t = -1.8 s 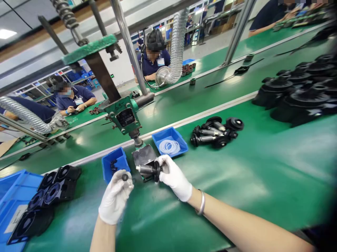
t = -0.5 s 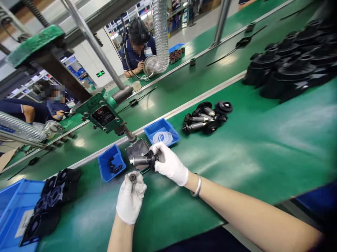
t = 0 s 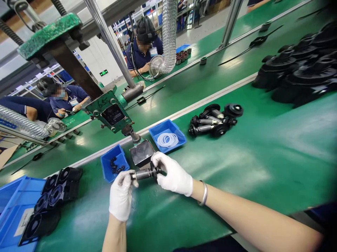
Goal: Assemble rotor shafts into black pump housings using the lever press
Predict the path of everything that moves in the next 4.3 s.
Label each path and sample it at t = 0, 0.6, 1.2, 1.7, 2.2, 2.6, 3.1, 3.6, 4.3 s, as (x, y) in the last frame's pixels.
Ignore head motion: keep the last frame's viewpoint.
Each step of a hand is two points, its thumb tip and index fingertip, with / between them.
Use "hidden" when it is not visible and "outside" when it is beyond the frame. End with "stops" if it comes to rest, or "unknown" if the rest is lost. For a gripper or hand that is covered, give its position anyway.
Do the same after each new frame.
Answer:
rotor shaft with black impeller: (147, 173) (147, 173) (148, 170) (149, 169) (150, 166) stops
left hand: (130, 174)/(132, 173) (132, 171)/(132, 166) (139, 178)/(136, 172) (138, 176)/(136, 173) (135, 167)/(136, 168) (111, 151)/(113, 152) (89, 131)/(92, 131) (94, 128)/(92, 127) (125, 163)/(119, 151)
right hand: (161, 177)/(157, 168) (155, 174)/(154, 164) (157, 171)/(156, 162) (156, 173)/(159, 162) (158, 170)/(160, 161) (160, 169)/(158, 161) (159, 164)/(155, 161) (158, 161)/(155, 160) (161, 165)/(157, 159)

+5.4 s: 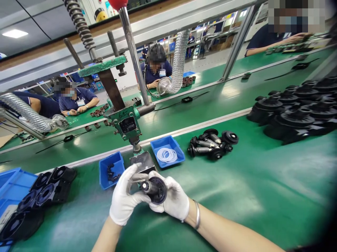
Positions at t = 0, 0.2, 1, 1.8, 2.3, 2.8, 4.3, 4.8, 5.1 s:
rotor shaft with black impeller: (154, 189) (155, 196) (154, 189) (144, 185) (147, 184) (150, 185) (141, 216) (152, 207) (152, 207)
black pump housing: (22, 224) (22, 224) (22, 224) (14, 227) (109, 215) (131, 215) (138, 212) (153, 215) (153, 214)
left hand: (148, 195)/(137, 169) (151, 206)/(152, 188) (152, 193)/(149, 184) (25, 222)/(15, 228) (111, 216)/(109, 200) (133, 202)/(132, 198) (132, 198)/(143, 190) (166, 242)/(138, 188) (160, 228)/(136, 189)
right hand: (162, 184)/(156, 181) (161, 187)/(150, 184) (161, 181)/(154, 183) (152, 181)/(147, 174) (156, 183)/(153, 176) (159, 186)/(160, 175) (145, 232)/(136, 211) (150, 222)/(145, 197) (154, 230)/(140, 189)

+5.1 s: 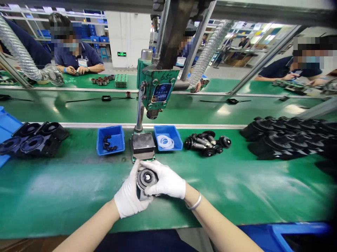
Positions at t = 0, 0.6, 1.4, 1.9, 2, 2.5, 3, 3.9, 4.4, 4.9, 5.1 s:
rotor shaft with black impeller: (147, 178) (147, 174) (162, 170) (152, 174) (153, 175) (150, 177) (151, 175) stops
black pump housing: (146, 183) (147, 181) (160, 176) (152, 182) (153, 182) (150, 184) (151, 181) stops
white O-ring: hidden hidden hidden hidden hidden hidden hidden hidden (166, 139) (171, 133) (170, 142)
left hand: (150, 195)/(137, 160) (149, 192)/(136, 158) (124, 174)/(113, 154) (126, 174)/(121, 157) (126, 175)/(121, 157) (156, 195)/(142, 159) (157, 193)/(141, 159) (155, 188)/(139, 160) (154, 186)/(138, 160) stops
right hand: (146, 195)/(139, 162) (163, 177)/(159, 164) (156, 189)/(149, 177) (149, 194)/(143, 182) (147, 198)/(143, 183) (173, 174)/(161, 166) (180, 168)/(168, 162) (176, 146)/(173, 145) (170, 139)/(170, 139) (174, 129)/(173, 132) (170, 143)/(171, 145)

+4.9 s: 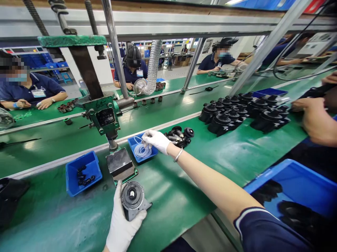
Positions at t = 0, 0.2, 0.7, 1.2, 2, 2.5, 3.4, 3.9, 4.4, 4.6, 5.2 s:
white O-ring: (141, 143) (140, 153) (132, 190) (134, 194) hidden hidden hidden hidden hidden hidden hidden
black pump cover with spout: hidden hidden hidden hidden hidden hidden hidden (275, 197) (317, 180) (228, 175) (170, 179)
left hand: (140, 207)/(119, 183) (136, 209)/(116, 182) (123, 201)/(127, 193) (123, 202)/(126, 198) (141, 202)/(119, 174) (140, 203)/(120, 176) (138, 201)/(119, 178) unknown
right hand: (142, 138)/(143, 141) (140, 155)/(142, 156) (141, 194)/(136, 192) (142, 213)/(137, 191) (147, 181)/(138, 181) (155, 171)/(145, 176) (160, 185)/(154, 187) (283, 189)/(287, 187) (311, 186)/(316, 182) (239, 183)/(234, 179) (166, 164)/(157, 158)

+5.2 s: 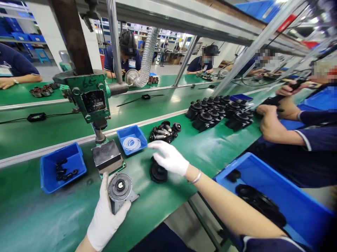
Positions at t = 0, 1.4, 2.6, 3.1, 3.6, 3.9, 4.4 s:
black pump housing: (122, 193) (122, 195) (105, 173) (107, 146) (105, 144) (103, 145) (105, 148)
black pump cover with spout: (158, 171) (121, 183) (103, 161) (106, 137) (104, 134) (103, 136) (104, 138)
press lever with red knob: (114, 31) (114, 31) (114, 31) (173, 72) (159, 77) (164, 103) (141, 70)
left hand: (125, 199)/(105, 175) (129, 209)/(116, 172) (111, 182)/(99, 154) (112, 153)/(100, 132) (111, 152)/(98, 132) (110, 151)/(97, 131) (109, 156)/(97, 132)
right hand: (156, 156)/(147, 150) (118, 186)/(113, 173) (135, 71)/(130, 61) unknown

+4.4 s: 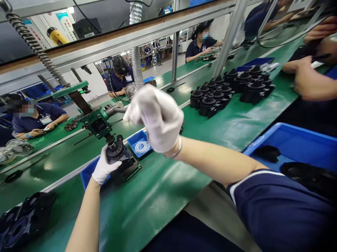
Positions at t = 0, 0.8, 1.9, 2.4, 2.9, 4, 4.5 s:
black pump housing: (118, 155) (127, 201) (131, 194) (145, 190) (180, 165) hidden hidden
black pump cover with spout: (116, 148) (125, 192) (128, 182) (146, 177) (178, 158) hidden hidden
press lever with red knob: (114, 98) (97, 81) stops
rotor shaft with black impeller: hidden hidden hidden hidden (165, 137) (163, 135) (159, 145)
left hand: (122, 161)/(111, 145) (125, 217)/(117, 185) (116, 188)/(123, 178) (137, 184)/(137, 166) (166, 173)/(170, 164) (161, 170)/(168, 166) (159, 169)/(154, 159)

